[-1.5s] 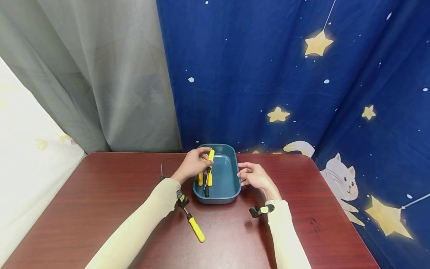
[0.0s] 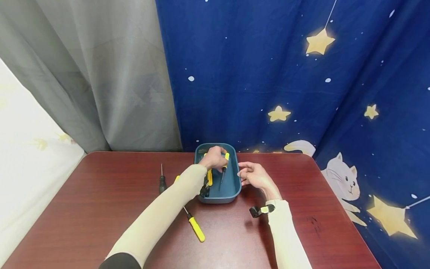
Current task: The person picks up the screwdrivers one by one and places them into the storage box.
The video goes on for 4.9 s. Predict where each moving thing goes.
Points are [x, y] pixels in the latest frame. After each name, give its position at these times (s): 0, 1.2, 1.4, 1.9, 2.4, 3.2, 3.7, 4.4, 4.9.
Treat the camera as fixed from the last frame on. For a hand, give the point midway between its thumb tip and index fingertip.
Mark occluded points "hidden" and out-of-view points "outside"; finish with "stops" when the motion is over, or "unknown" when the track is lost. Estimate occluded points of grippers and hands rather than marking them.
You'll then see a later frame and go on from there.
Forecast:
left hand: [222, 158] [225, 164] [226, 165] [227, 165] [227, 166] [226, 165] [225, 160] [227, 162] [223, 158]

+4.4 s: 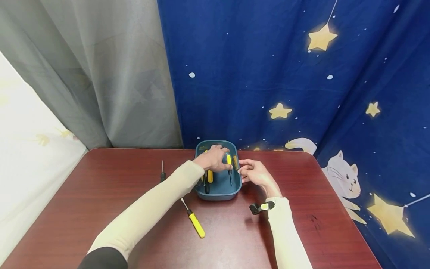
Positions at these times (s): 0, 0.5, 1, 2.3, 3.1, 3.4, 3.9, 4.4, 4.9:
left hand: [227, 159] [224, 155] [215, 152] [175, 154] [163, 170] [160, 173] [159, 174] [158, 171] [160, 166]

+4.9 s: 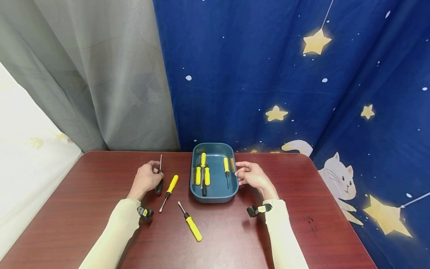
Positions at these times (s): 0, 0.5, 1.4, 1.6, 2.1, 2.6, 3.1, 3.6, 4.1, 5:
black-handled screwdriver: [160, 177] [165, 173] [176, 168] [180, 167] [190, 166] [195, 164] [201, 164] [205, 164] [210, 166] [216, 173]
left hand: [156, 169] [161, 165] [172, 160] [176, 159] [186, 157] [192, 156] [198, 155] [202, 158] [208, 160] [214, 165]

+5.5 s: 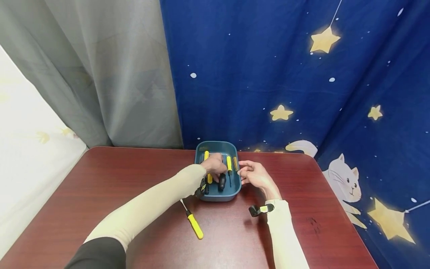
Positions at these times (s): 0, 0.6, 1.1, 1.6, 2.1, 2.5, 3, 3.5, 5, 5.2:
left hand: [220, 172] [223, 173] [223, 173] [223, 174] [225, 173] [225, 166] [227, 161] [224, 157] [186, 157] [182, 160]

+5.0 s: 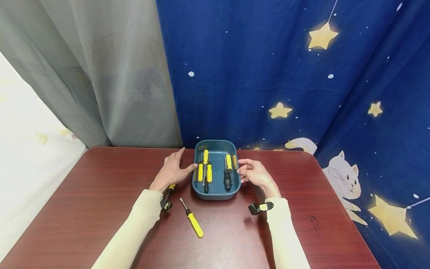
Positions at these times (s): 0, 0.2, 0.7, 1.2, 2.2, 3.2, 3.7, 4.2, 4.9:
yellow-handled flathead screwdriver: [171, 189] [171, 189] [171, 189] [171, 188] [169, 188] [174, 177] [179, 173] [182, 168] [190, 163]
left hand: [185, 157] [181, 160] [174, 171] [172, 178] [170, 178] [173, 167] [177, 162] [180, 158] [188, 152]

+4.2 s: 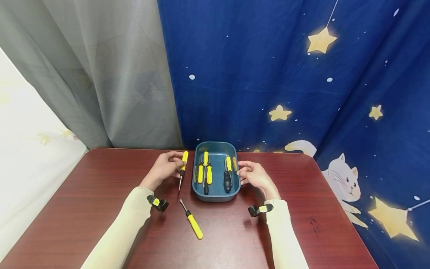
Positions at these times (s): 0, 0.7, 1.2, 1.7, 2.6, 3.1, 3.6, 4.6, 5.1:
yellow-handled flathead screwdriver: [183, 170] [190, 164] [198, 163] [205, 161] [214, 161] [218, 163] [219, 166] [223, 171] [223, 170]
left hand: [180, 159] [188, 153] [196, 152] [203, 152] [211, 152] [214, 158] [216, 159] [220, 164] [220, 165]

